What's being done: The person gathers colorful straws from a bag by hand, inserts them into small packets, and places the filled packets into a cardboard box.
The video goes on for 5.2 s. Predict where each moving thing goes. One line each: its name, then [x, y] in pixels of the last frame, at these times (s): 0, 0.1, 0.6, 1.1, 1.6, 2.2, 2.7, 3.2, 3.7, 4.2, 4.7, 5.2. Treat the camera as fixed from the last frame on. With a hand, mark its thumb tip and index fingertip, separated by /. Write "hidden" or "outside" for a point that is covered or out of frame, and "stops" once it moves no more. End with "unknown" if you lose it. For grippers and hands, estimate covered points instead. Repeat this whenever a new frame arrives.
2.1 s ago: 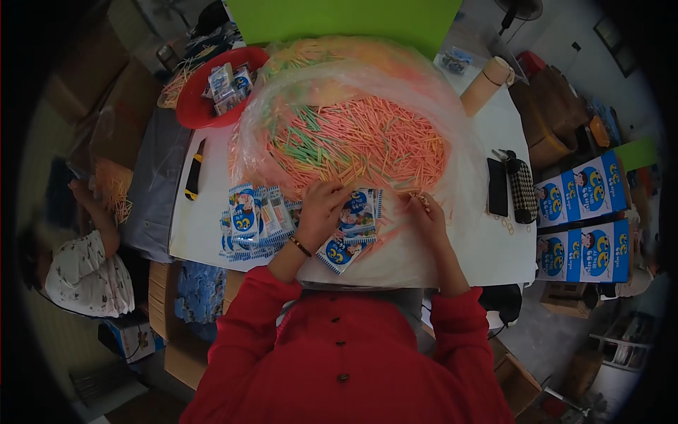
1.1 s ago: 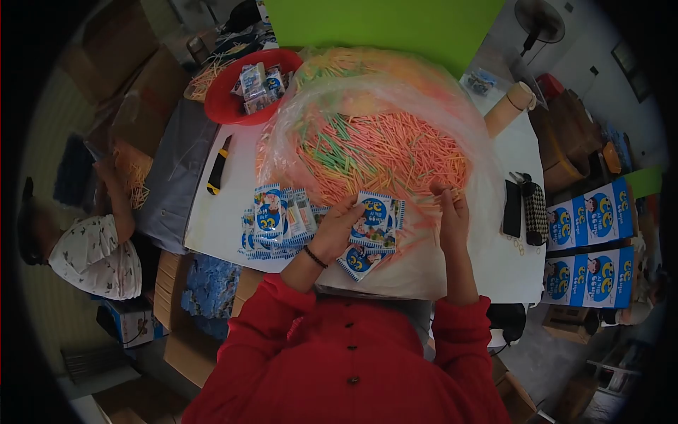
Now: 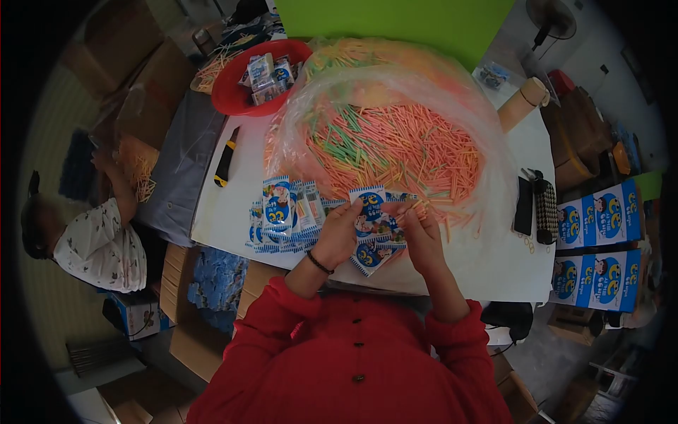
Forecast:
blue and white packet: [369, 211] [369, 214] [369, 207] [376, 208] [369, 228] [372, 228] [383, 226] [334, 221] [290, 216] hidden hidden hidden
small bunch of colorful straws: [416, 208] [424, 208] [401, 220] [405, 221] [449, 209] [401, 221] hidden hidden hidden hidden hidden hidden
large stack of blue packets: [288, 214] [288, 214] [288, 214] [288, 214] [288, 214] [288, 214] [288, 214] [288, 214] [288, 222] [290, 237] [292, 227] [299, 223]
left hand: [359, 200]/[371, 201] [362, 205]/[372, 207] [356, 199]/[369, 200] [358, 204]/[354, 181] [377, 237]/[383, 234] [377, 238]/[381, 231] [377, 237]/[385, 217] [257, 212]/[251, 203] [283, 232]/[269, 214] [289, 266]/[259, 240] [293, 247]/[266, 224] [303, 239]/[283, 211]
right hand: [407, 212]/[398, 217] [419, 206]/[408, 209] [387, 225]/[378, 225] [404, 218]/[400, 205] [449, 205]/[439, 205] [391, 221]/[384, 219] [380, 245]/[387, 204] [346, 213]/[349, 214] [295, 232]/[310, 207] [299, 254]/[300, 236] [304, 239]/[301, 218] [310, 255]/[307, 212]

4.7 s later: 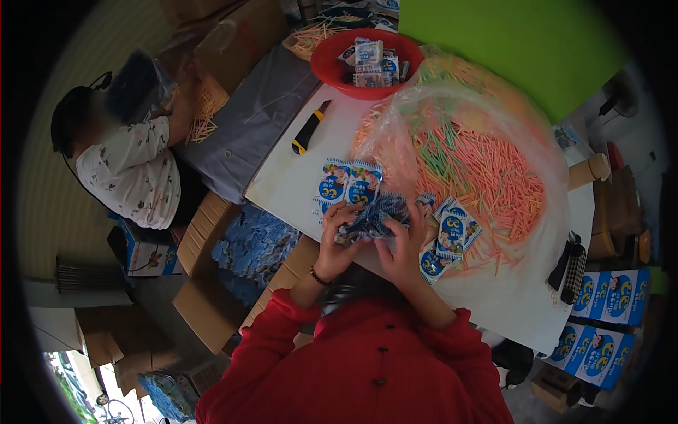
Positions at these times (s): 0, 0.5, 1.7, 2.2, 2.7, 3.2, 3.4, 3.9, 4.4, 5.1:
large stack of blue packets: [373, 219] [379, 217] [367, 240] [367, 247] [374, 247] [387, 250] [312, 268] [217, 273] hidden hidden
left hand: [366, 239]/[354, 209] [381, 234]/[369, 201] [366, 268]/[355, 223] [367, 274]/[351, 203] [364, 280]/[352, 204] [370, 261]/[376, 245] [316, 272]/[306, 252] [215, 270]/[207, 268] [221, 270]/[207, 260] [314, 202]/[291, 192]
right hand: [383, 235]/[393, 215] [381, 252]/[397, 210] [369, 269]/[384, 221] [369, 260]/[381, 220] [367, 262]/[384, 220] [364, 259]/[386, 219] [361, 269]/[390, 221] [366, 263]/[369, 227] [367, 257]/[367, 232] [424, 221]/[440, 223]

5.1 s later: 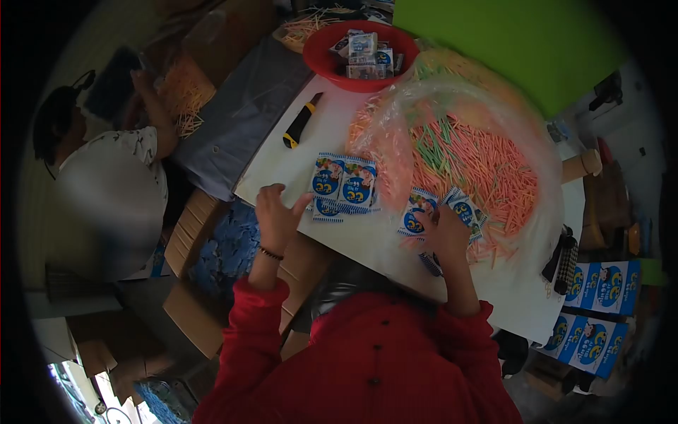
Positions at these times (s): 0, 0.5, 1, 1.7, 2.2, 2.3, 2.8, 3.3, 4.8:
small stack of blue packets: [343, 183] [354, 193] [352, 207] [341, 217] [346, 220] [343, 211] [341, 220] [228, 295] hidden
left hand: [308, 198]/[283, 188] [358, 205]/[330, 183] [350, 238]/[337, 189] [342, 243]/[322, 187] [346, 241]/[323, 183] [342, 233]/[323, 182] [335, 237]/[330, 203] [218, 287]/[211, 289] [449, 228]/[436, 203]
right hand: [422, 216]/[437, 218] [420, 210]/[425, 204] [363, 223]/[377, 188] [338, 231]/[348, 199] [340, 227]/[351, 189] [341, 229]/[353, 187] [334, 233]/[340, 206] [324, 256]/[327, 214] [489, 229]/[492, 225]

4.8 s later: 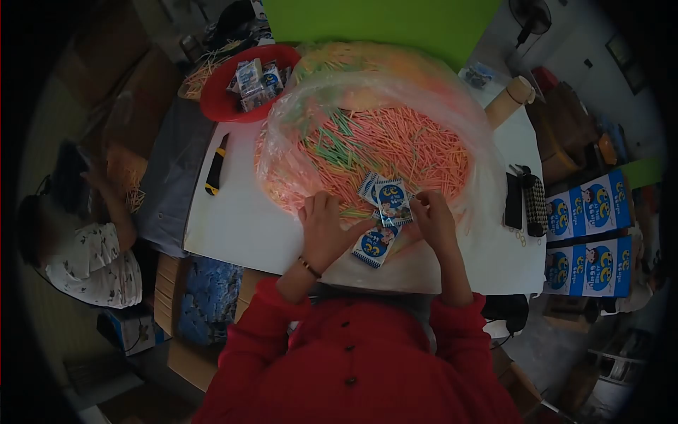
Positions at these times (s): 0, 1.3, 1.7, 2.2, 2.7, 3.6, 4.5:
blue and white packet: [393, 201] [352, 232] [349, 231] [349, 229] [351, 211] [367, 203] [376, 209]
small bunch of colorful straws: hidden hidden [402, 202] [397, 213] [431, 199] [413, 201] [396, 216]
left hand: [364, 220]/[341, 201] [344, 243]/[326, 232] [330, 229]/[325, 225] [331, 220]/[330, 215] [343, 205]/[351, 206] [354, 196]/[365, 201] [366, 234]/[367, 222]
right hand: [416, 203]/[420, 198] [393, 216]/[401, 203] [408, 205]/[408, 200] [400, 213]/[397, 202] [424, 198]/[422, 190] [411, 200]/[402, 201] [398, 215]/[388, 210]

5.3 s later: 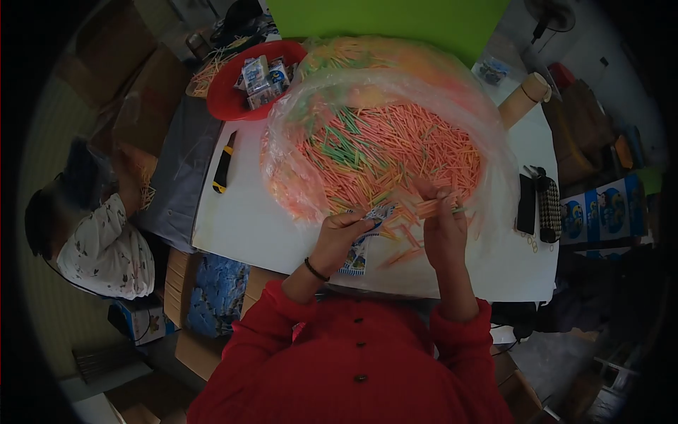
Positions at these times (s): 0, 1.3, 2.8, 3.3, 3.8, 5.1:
blue and white packet: [376, 216] [312, 228] [233, 236] stops
blue and white packet: hidden hidden [342, 234] [347, 228] [316, 185] [334, 194]
small bunch of colorful straws: hidden hidden [405, 205] [416, 198] [438, 193] [374, 215]
left hand: [368, 223]/[374, 217] [353, 239]/[346, 212] [336, 226]/[333, 212] [332, 216]/[336, 212] [305, 182]/[312, 173] [322, 202]/[335, 207]
right hand: [446, 197]/[436, 194] [428, 187]/[417, 160] [398, 210]/[397, 202] [412, 199]/[409, 196] [434, 193]/[430, 191] [365, 213]/[355, 209]

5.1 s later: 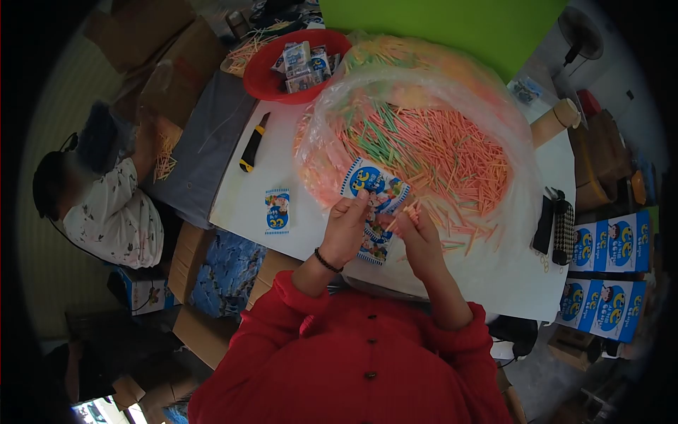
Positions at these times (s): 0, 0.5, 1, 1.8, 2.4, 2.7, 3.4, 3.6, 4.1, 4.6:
blue and white packet: [373, 187] [380, 222] [392, 227] [407, 212] [280, 205] stops
small bunch of colorful straws: [411, 213] [420, 212] [431, 212] hidden hidden hidden hidden hidden hidden hidden
few empty blue packets: [381, 217] [381, 217] [381, 217] [381, 217] [381, 217] [381, 217] [377, 230] [374, 236] [371, 255] [372, 268]
left hand: [360, 193]/[373, 200] [377, 233]/[379, 226] [385, 237]/[390, 229] [392, 218]/[402, 202] [289, 202]/[275, 183] [356, 220]/[349, 208] [359, 255]/[345, 245] [355, 260]/[346, 254] [354, 273]/[355, 260] [362, 284]/[360, 270]
right hand: [403, 210]/[393, 204] [401, 230]/[394, 223] [434, 203]/[425, 202] [416, 222]/[423, 191] [451, 220]/[448, 214] [433, 214]/[432, 206] [401, 231]/[400, 212] [397, 243]/[394, 219] [393, 263]/[387, 246] [382, 283]/[381, 270]

